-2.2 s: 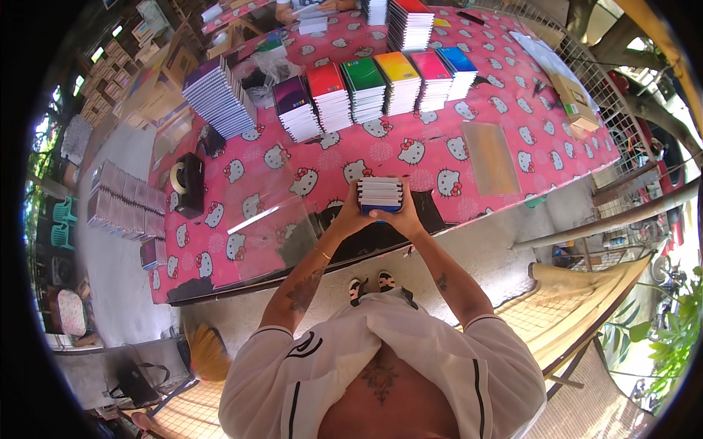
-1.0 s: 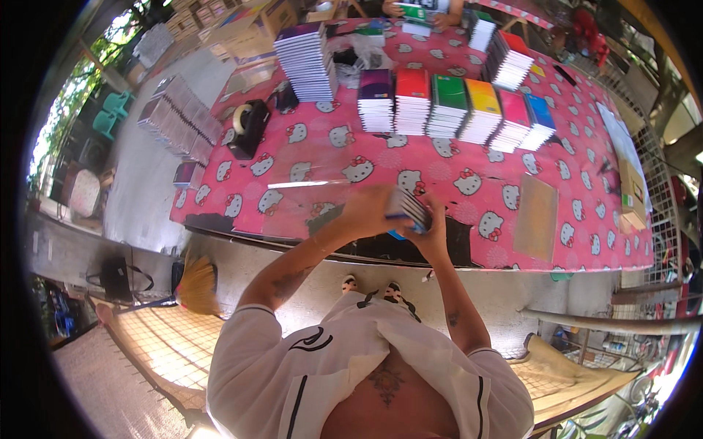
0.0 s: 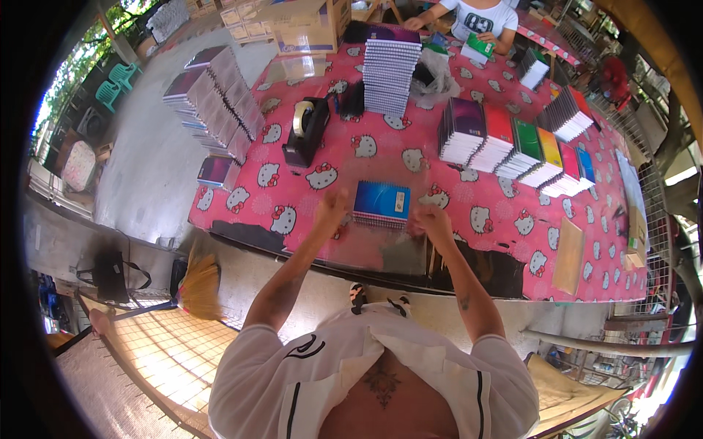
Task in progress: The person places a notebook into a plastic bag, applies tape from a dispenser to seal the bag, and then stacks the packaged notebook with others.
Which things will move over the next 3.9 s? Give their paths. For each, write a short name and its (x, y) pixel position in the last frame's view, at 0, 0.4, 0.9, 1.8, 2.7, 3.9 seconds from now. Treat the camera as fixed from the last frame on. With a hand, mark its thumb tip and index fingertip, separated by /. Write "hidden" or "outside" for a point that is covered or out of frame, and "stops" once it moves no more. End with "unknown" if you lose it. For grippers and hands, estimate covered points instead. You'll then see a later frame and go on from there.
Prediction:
left hand: (348, 195)/(349, 205) (348, 246)/(349, 243) (347, 220)/(343, 206) (341, 202)/(344, 202) (380, 169)/(378, 163) (377, 214)/(380, 202)
right hand: (409, 217)/(412, 216) (399, 252)/(398, 248) (405, 240)/(410, 234) (410, 207)/(418, 199) (365, 237)/(366, 212) (391, 222)/(393, 203)

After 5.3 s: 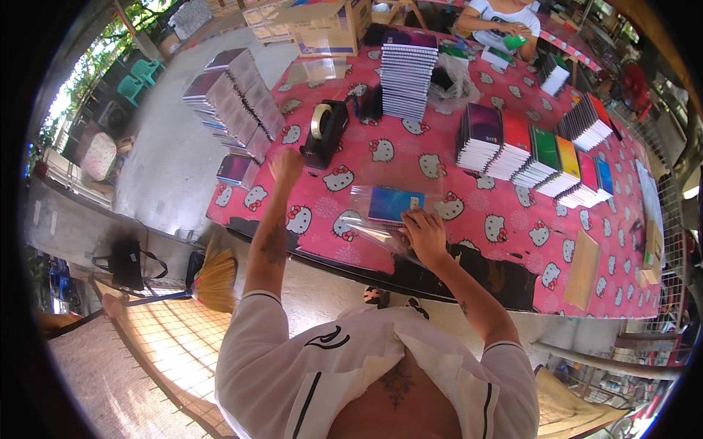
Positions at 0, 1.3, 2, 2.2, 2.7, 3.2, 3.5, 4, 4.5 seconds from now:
left hand: (298, 155)/(294, 156) (292, 163)/(292, 165) (411, 192)/(399, 199) (397, 199)/(384, 208) (387, 218)/(367, 210) (369, 203)/(372, 189) (303, 150)/(299, 145) (295, 163)/(292, 161) (373, 191)/(383, 183)
right hand: (403, 229)/(404, 215) (398, 229)/(399, 216) (398, 230)/(401, 217) (399, 228)/(401, 215) (394, 228)/(402, 207) (432, 164)/(417, 178) (407, 214)/(406, 196) (375, 212)/(376, 193) (367, 210)/(373, 193)

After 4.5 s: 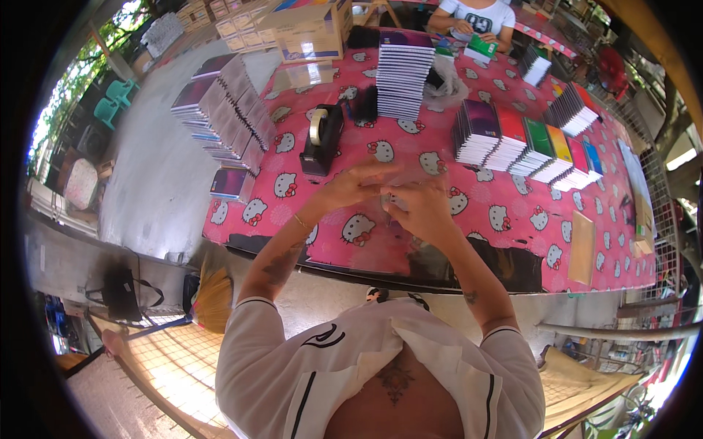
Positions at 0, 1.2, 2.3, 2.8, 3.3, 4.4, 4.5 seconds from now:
stack of spiral notebooks: (400, 202) (408, 208) (407, 206) (406, 206) (402, 206) (411, 211) (409, 209)
left hand: (386, 193)/(396, 184) (397, 216)/(401, 198) (304, 159)/(305, 158) (403, 193)/(395, 185) (405, 185)/(396, 185) (317, 158)/(312, 149) (303, 153)/(300, 153)
right hand: (384, 212)/(388, 195) (414, 214)/(411, 201) (417, 197)/(424, 184) (415, 196)/(424, 183) (411, 196)/(417, 182) (426, 196)/(428, 180) (404, 211)/(408, 193)

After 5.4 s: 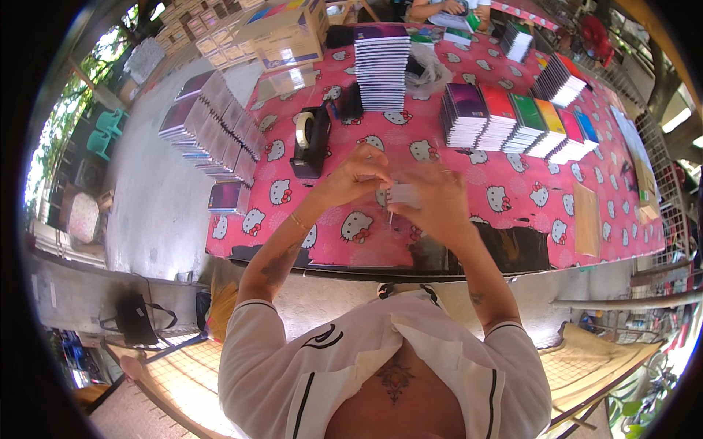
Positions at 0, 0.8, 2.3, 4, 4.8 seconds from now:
stack of spiral notebooks: (408, 202) (406, 200) (409, 206) (405, 206) (218, 190)
clear plastic bag: (408, 198) (405, 196) (409, 202) (405, 204) (218, 190)
left hand: (383, 188)/(389, 181) (393, 187)/(398, 170) (400, 199)/(394, 174) (392, 179)/(392, 182) (208, 194)/(212, 208)
right hand: (401, 201)/(410, 174) (404, 187)/(401, 171) (418, 202)/(418, 185) (419, 190)/(421, 174) (458, 201)/(456, 197)

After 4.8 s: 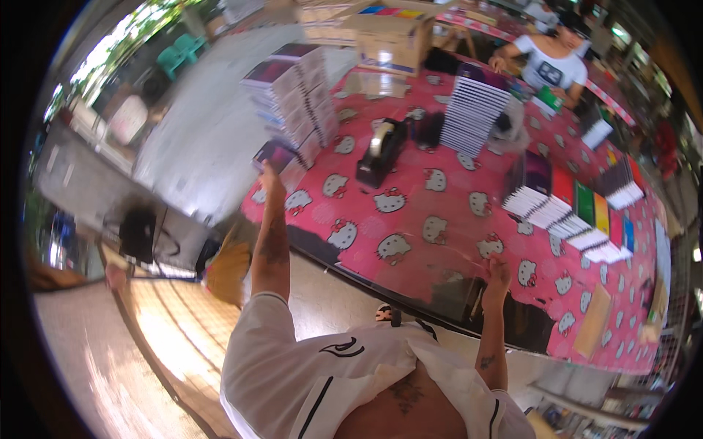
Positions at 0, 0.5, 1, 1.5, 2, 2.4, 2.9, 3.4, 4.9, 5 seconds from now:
stack of spiral notebooks: (275, 157) (288, 164) stops
clear plastic bag: (275, 157) (288, 164) stops
blue spiral notebook: (627, 234) (627, 234) (640, 246) (639, 315) (639, 315) (639, 315) (639, 315) (639, 315) (608, 318) (610, 318)
pink spiral notebook: (615, 225) (615, 225) (609, 224) (570, 299) hidden hidden hidden hidden hidden hidden
yellow spiral notebook: (601, 214) (601, 214) (601, 214) (618, 224) (573, 309) (593, 309) (593, 309) hidden hidden hidden
green spiral notebook: (583, 202) (583, 202) (583, 202) (583, 202) (585, 315) (616, 312) (616, 312) hidden hidden hidden
red spiral notebook: (561, 185) (561, 185) (561, 185) (561, 185) (561, 185) (569, 187) (561, 304) (549, 302) hidden hidden
yellow spiral notebook: hidden hidden hidden hidden (631, 232) (631, 232) (631, 232) (599, 305) (589, 304) (590, 304)
purple spiral notebook: (536, 173) (536, 173) (536, 173) (536, 173) (536, 173) (536, 173) (536, 173) (536, 173) (557, 182) (579, 239)
left hand: (263, 157)/(261, 171) (435, 181)/(428, 162) (605, 248)/(615, 239) (571, 258)/(583, 240) (573, 291)/(569, 283) (558, 205)/(566, 192) (566, 301)/(575, 289) (576, 243)/(579, 232) (550, 196)/(551, 187) (562, 265)/(564, 257)
right hand: (493, 260)/(492, 256) (578, 281)/(587, 274) (619, 272)/(622, 264) (593, 246)/(605, 231) (571, 294)/(568, 289) (575, 220)/(577, 208) (586, 278)/(591, 264) (559, 315)/(559, 308) (567, 304)/(569, 296) (571, 301)/(570, 295)

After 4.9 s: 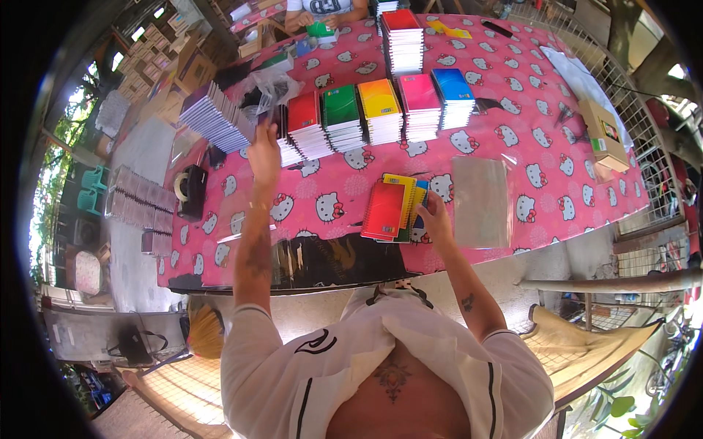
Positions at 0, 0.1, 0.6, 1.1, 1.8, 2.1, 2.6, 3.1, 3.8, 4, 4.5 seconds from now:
blue spiral notebook: (421, 204) (419, 205) (361, 237) (297, 272) (309, 267) (315, 266) (330, 264) (330, 262) (262, 249) (244, 230) (251, 226)
red spiral notebook: (384, 210) (384, 210) (372, 243) hidden hidden hidden hidden hidden hidden hidden hidden
purple spiral notebook: (267, 123) (329, 147) (357, 217) (276, 246) (288, 244) (295, 244) hidden hidden hidden hidden hidden
left hand: (281, 136)/(277, 128) (340, 181)/(339, 171) (361, 217)/(353, 196) (330, 259)/(320, 225) (338, 264)/(319, 226) (335, 265)/(323, 229) (350, 273)/(327, 222) (344, 262)/(329, 228) (245, 237)/(254, 248) (231, 224)/(232, 236) (218, 225)/(236, 230)
right hand: (417, 204)/(426, 193) (419, 199)/(426, 191) (380, 203)/(394, 191) (347, 256)/(361, 210) (320, 262)/(344, 217) (321, 265)/(337, 227) (329, 258)/(341, 228) (335, 264)/(344, 227) (270, 244)/(277, 238) (252, 227)/(261, 224) (262, 219)/(275, 219)

